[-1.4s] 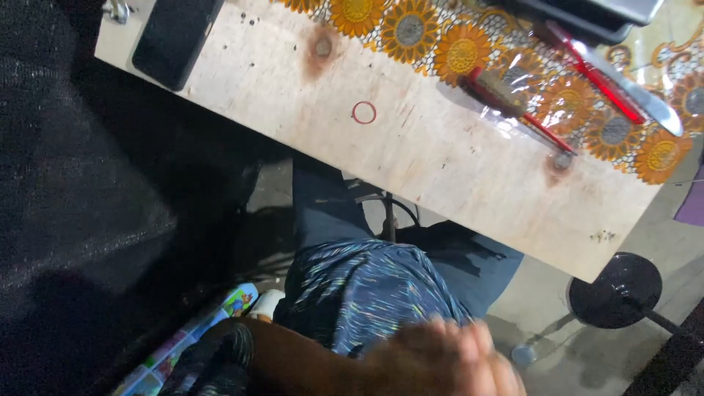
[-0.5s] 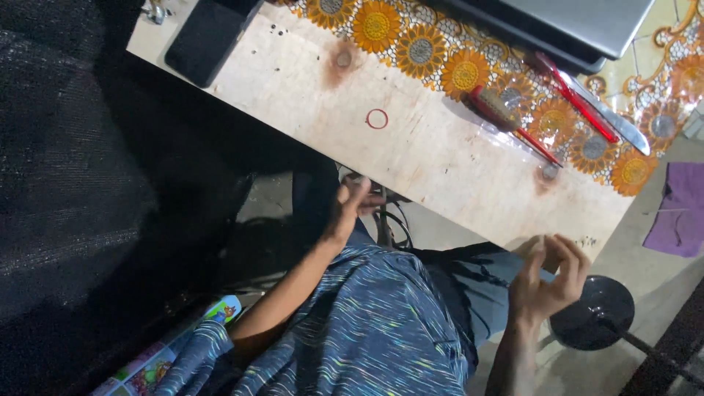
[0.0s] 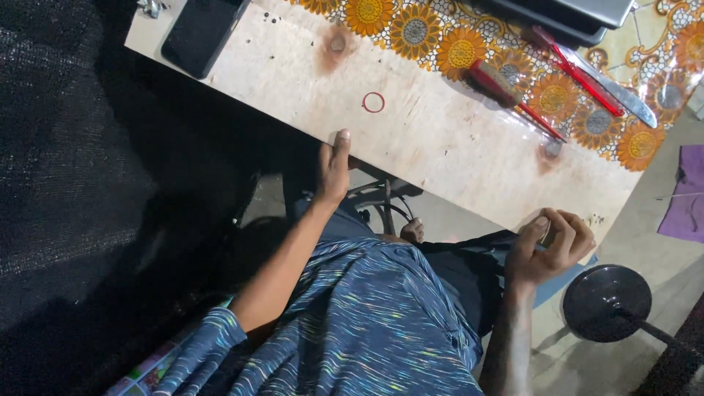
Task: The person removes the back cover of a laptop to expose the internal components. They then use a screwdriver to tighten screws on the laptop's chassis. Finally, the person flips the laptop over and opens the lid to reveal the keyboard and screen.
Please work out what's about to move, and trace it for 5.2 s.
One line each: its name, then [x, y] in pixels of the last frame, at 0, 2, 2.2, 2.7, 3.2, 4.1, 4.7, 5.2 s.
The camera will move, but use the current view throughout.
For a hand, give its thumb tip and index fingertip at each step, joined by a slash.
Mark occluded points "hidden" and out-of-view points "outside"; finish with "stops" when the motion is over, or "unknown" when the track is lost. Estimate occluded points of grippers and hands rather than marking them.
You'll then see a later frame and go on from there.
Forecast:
red-handled screwdriver: [515, 100] [515, 100] [515, 100] [583, 58] [648, 30] hidden hidden hidden
dark grey Acer laptop: [588, 9] [588, 9] [588, 9] [588, 9] [588, 9] outside outside outside
right hand: [548, 218]/[548, 211] [550, 184]/[551, 174] [523, 120]/[538, 98] [578, 84]/[589, 77] [647, 44]/[655, 44] outside/[612, 9] outside outside

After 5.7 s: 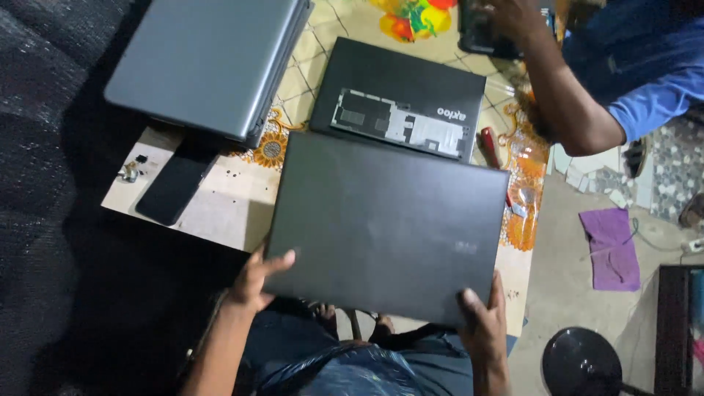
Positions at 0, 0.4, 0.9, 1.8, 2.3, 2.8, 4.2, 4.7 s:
dark grey Acer laptop: [387, 228] [392, 276] [393, 276] [405, 265] [432, 250] [437, 237] [427, 232] [422, 233]
left hand: [292, 257]/[291, 228] [309, 307]/[307, 270] [313, 301]/[312, 271] [291, 326]/[309, 248] [319, 235]/[320, 201] [341, 161]/[340, 165] [350, 177]/[337, 156] [346, 171]/[336, 156]
right hand: [465, 290]/[474, 265] [465, 337]/[469, 328] [459, 337]/[466, 331] [508, 339]/[505, 321] [544, 270]/[546, 257] [555, 209]/[540, 212] [507, 206]/[519, 193] [512, 204]/[515, 191]

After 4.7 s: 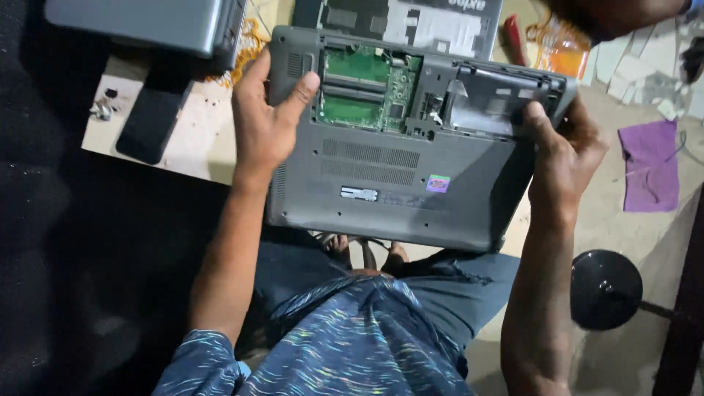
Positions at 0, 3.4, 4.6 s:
red-handled screwdriver: [516, 53] [516, 53] [563, 130]
dark grey Acer laptop: [407, 143] [394, 176] [394, 176]
left hand: [316, 75]/[305, 59] [257, 189]/[272, 209] [296, 127]/[286, 119]
right hand: [532, 105]/[539, 88] [522, 147]/[511, 136] [597, 135]/[596, 134]

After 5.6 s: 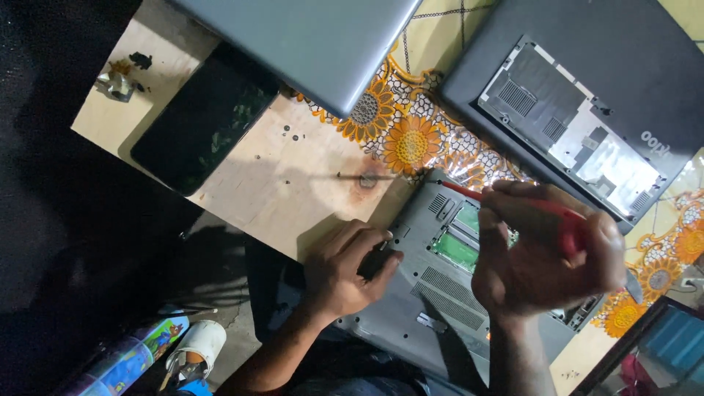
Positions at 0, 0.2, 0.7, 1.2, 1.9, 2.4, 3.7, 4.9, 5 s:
red-handled screwdriver: [523, 206] [525, 206] [502, 239] [520, 235] [537, 259] [538, 275] [550, 267] [505, 179] [517, 182]
left hand: [399, 251]/[389, 239] [401, 257]/[390, 244] [399, 263]/[390, 249] [397, 270]/[388, 254] [446, 181]/[455, 161] [451, 189]/[465, 179] [450, 186]/[453, 174] [465, 198]/[457, 193] [457, 200]/[460, 187]
right hand: [493, 203]/[593, 229] [490, 195]/[589, 199] [483, 193]/[586, 226] [483, 214]/[590, 206] [517, 223]/[569, 216] [510, 242]/[543, 218] [540, 235]/[560, 197] [463, 198]/[473, 190] [469, 198]/[472, 187]

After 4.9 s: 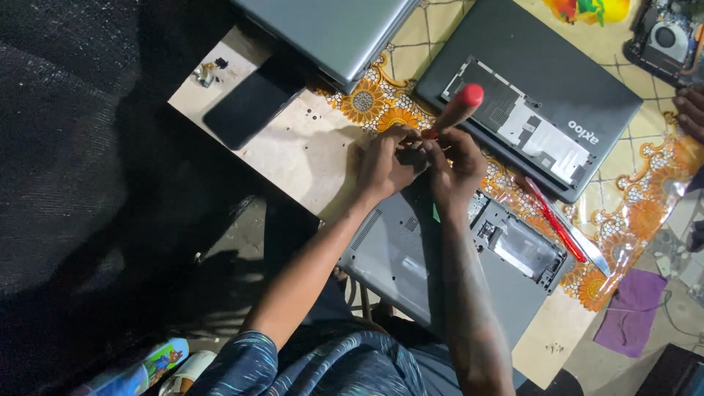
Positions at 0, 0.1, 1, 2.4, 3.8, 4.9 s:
red-handled screwdriver: [449, 117] [456, 118] [461, 129] [468, 130] [463, 119] [488, 138]
left hand: [431, 150]/[426, 148] [427, 153]/[428, 143] [418, 156]/[420, 128] [416, 158]/[421, 134] [416, 155]/[421, 135] [408, 145]/[413, 146]
right hand: [426, 140]/[432, 132] [430, 140]/[431, 130] [432, 144]/[433, 130] [434, 141]/[440, 124] [429, 141]/[442, 115] [447, 141]/[462, 122]

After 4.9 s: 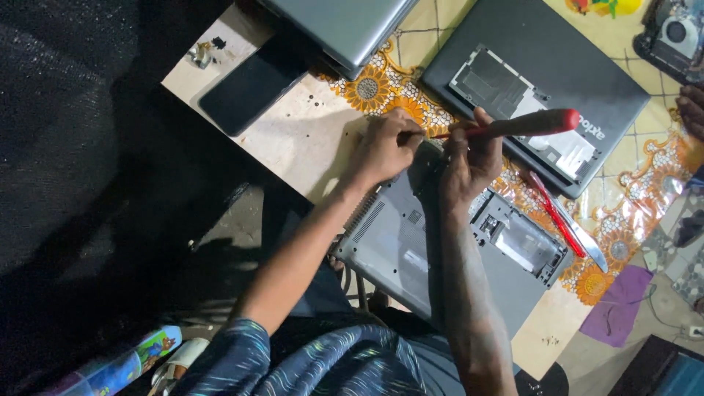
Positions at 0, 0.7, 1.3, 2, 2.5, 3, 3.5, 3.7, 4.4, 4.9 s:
red-handled screwdriver: [503, 129] [516, 126] [594, 201] [569, 328] [566, 326] [566, 325] [563, 324] [561, 323] [567, 326] [595, 379]
left hand: [416, 134]/[421, 135] [420, 131]/[426, 140] [422, 130]/[418, 138] [318, 145]/[312, 147] [321, 147]/[320, 148] [325, 147]/[318, 151] [313, 142]/[312, 138] [307, 150]/[313, 136] [320, 138]/[317, 137] [318, 143]/[322, 140]
right hand: [459, 131]/[476, 112] [469, 132]/[485, 114] [524, 193]/[549, 174] [534, 320]/[540, 309] [532, 318]/[538, 310] [531, 317]/[536, 309] [529, 316]/[534, 310] [526, 316]/[534, 310] [532, 319]/[535, 314] [558, 355]/[571, 354]

